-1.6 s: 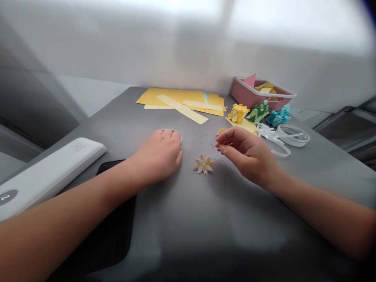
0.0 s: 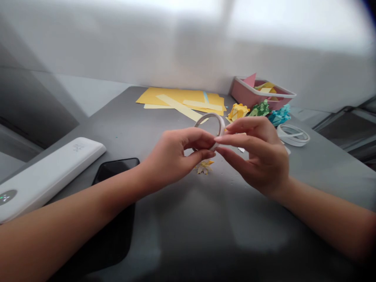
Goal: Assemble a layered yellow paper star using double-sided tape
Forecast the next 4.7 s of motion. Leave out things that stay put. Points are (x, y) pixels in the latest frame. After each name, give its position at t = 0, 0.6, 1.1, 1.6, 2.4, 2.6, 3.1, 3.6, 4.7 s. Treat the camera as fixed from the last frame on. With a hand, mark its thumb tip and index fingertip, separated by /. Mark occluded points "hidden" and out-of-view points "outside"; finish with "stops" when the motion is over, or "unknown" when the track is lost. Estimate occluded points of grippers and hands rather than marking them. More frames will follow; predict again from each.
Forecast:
yellow paper star: (204, 166) (204, 166) (204, 166) (203, 165) (201, 145) (202, 145) (203, 146) (205, 149) (206, 152)
roll of white double-sided tape: (209, 132) (214, 134) (199, 110) hidden hidden hidden hidden hidden hidden
left hand: (215, 153)/(218, 148) (215, 153)/(220, 152) (196, 125)/(200, 126) (195, 144)/(195, 148) (204, 144)/(201, 138) (205, 142)/(202, 139) (203, 149)/(201, 139) (211, 149)/(205, 140) (212, 154)/(204, 142)
right hand: (221, 149)/(216, 143) (225, 147)/(220, 152) (240, 135)/(239, 137) (208, 163)/(207, 130) (219, 143)/(219, 142) (220, 145)/(220, 143) (218, 151)/(221, 120) (215, 154)/(222, 124) (213, 154)/(221, 129)

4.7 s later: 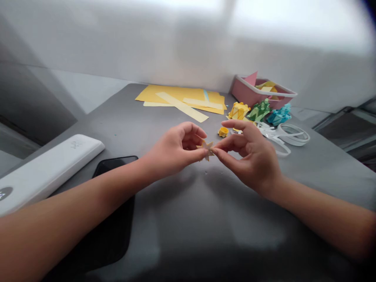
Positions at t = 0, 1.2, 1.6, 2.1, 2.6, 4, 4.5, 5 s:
yellow paper star: (207, 150) (207, 150) (207, 151) (208, 150) (210, 153) (210, 148) (207, 158) (205, 159)
left hand: (213, 152)/(205, 140) (213, 153)/(210, 147) (213, 154)/(211, 150) (215, 151)/(210, 139) (213, 153)/(210, 136) (209, 144)/(205, 137) (191, 137)/(190, 132) (201, 153)/(199, 148)
right hand: (214, 152)/(222, 127) (214, 152)/(222, 127) (214, 151)/(222, 129) (211, 153)/(220, 128) (214, 154)/(215, 133) (218, 146)/(220, 132) (217, 154)/(212, 142) (217, 151)/(210, 145)

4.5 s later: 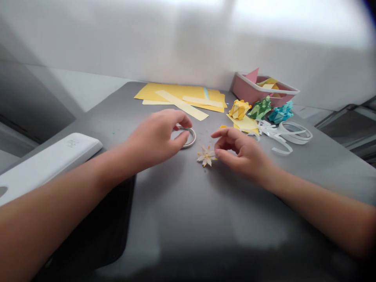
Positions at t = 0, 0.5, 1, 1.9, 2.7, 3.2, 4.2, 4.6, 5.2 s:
yellow paper star: (206, 156) (204, 158) (204, 160) (204, 151) (206, 155) (207, 154) (201, 144) (204, 146) (201, 141)
left hand: (190, 134)/(189, 130) (200, 151)/(199, 146) (203, 162)/(202, 147) (206, 154)/(205, 141) (209, 160)/(206, 144) (211, 156)/(208, 142) (203, 149)/(202, 138) (204, 148)/(204, 142) (201, 142)/(203, 134)
right hand: (217, 152)/(212, 140) (217, 149)/(210, 144) (213, 156)/(209, 146) (212, 151)/(216, 151) (214, 155)/(207, 160) (213, 155)/(208, 159) (223, 141)/(220, 147) (219, 145)/(220, 149) (219, 151)/(211, 154)

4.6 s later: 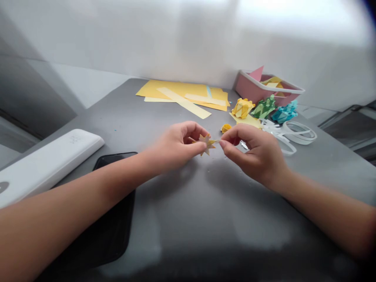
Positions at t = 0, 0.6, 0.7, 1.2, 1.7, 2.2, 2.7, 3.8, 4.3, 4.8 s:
left hand: (208, 146)/(208, 140) (206, 140)/(207, 132) (206, 141)/(208, 133) (211, 145)/(212, 137) (211, 145)/(210, 137) (214, 145)/(211, 135) (212, 144)/(209, 134) (216, 147)/(209, 131) (217, 151)/(205, 136) (223, 153)/(204, 137)
right hand: (224, 144)/(224, 148) (223, 150)/(214, 152) (228, 146)/(212, 148) (218, 150)/(218, 146) (218, 151)/(219, 148) (217, 150)/(222, 142) (219, 146)/(224, 132) (221, 146)/(221, 149) (221, 147)/(217, 151) (221, 149)/(217, 153)

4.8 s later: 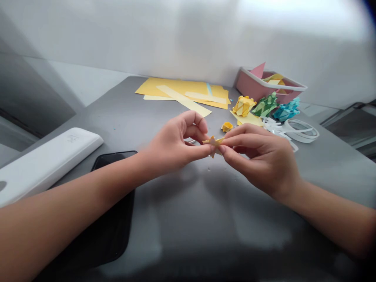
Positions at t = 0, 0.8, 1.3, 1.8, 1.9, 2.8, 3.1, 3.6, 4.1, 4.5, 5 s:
yellow paper star: (213, 146) (215, 147) (205, 136) (210, 136) (211, 136) (211, 138) (213, 140) (214, 156) (211, 147) stops
left hand: (223, 151)/(204, 135) (226, 153)/(208, 136) (210, 139)/(206, 129) (212, 138)/(208, 126) (211, 138)/(209, 125) (214, 139)/(209, 125) (215, 139)/(210, 128) (219, 156)/(213, 135) (215, 146)/(207, 130) (214, 146)/(207, 127) (215, 145)/(205, 128)
right hand: (221, 148)/(217, 152) (224, 149)/(219, 154) (221, 149)/(217, 152) (220, 139)/(217, 132) (220, 140)/(219, 134) (221, 142)/(221, 137) (223, 143)/(223, 142) (217, 149)/(220, 138) (216, 149)/(221, 139) (216, 145)/(220, 136) (220, 141)/(225, 136)

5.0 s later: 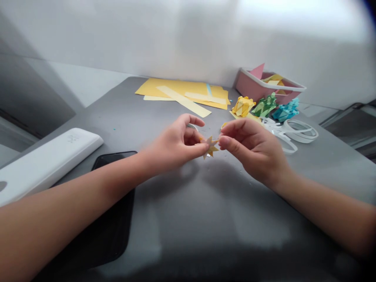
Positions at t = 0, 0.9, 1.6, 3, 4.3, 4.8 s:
left hand: (214, 145)/(204, 128) (216, 152)/(205, 132) (216, 152)/(206, 135) (212, 141)/(208, 132) (211, 138)/(206, 125) (212, 142)/(206, 128)
right hand: (219, 141)/(224, 136) (219, 149)/(214, 152) (220, 148)/(220, 152) (217, 146)/(216, 146) (219, 142)/(218, 144) (225, 135)/(221, 142)

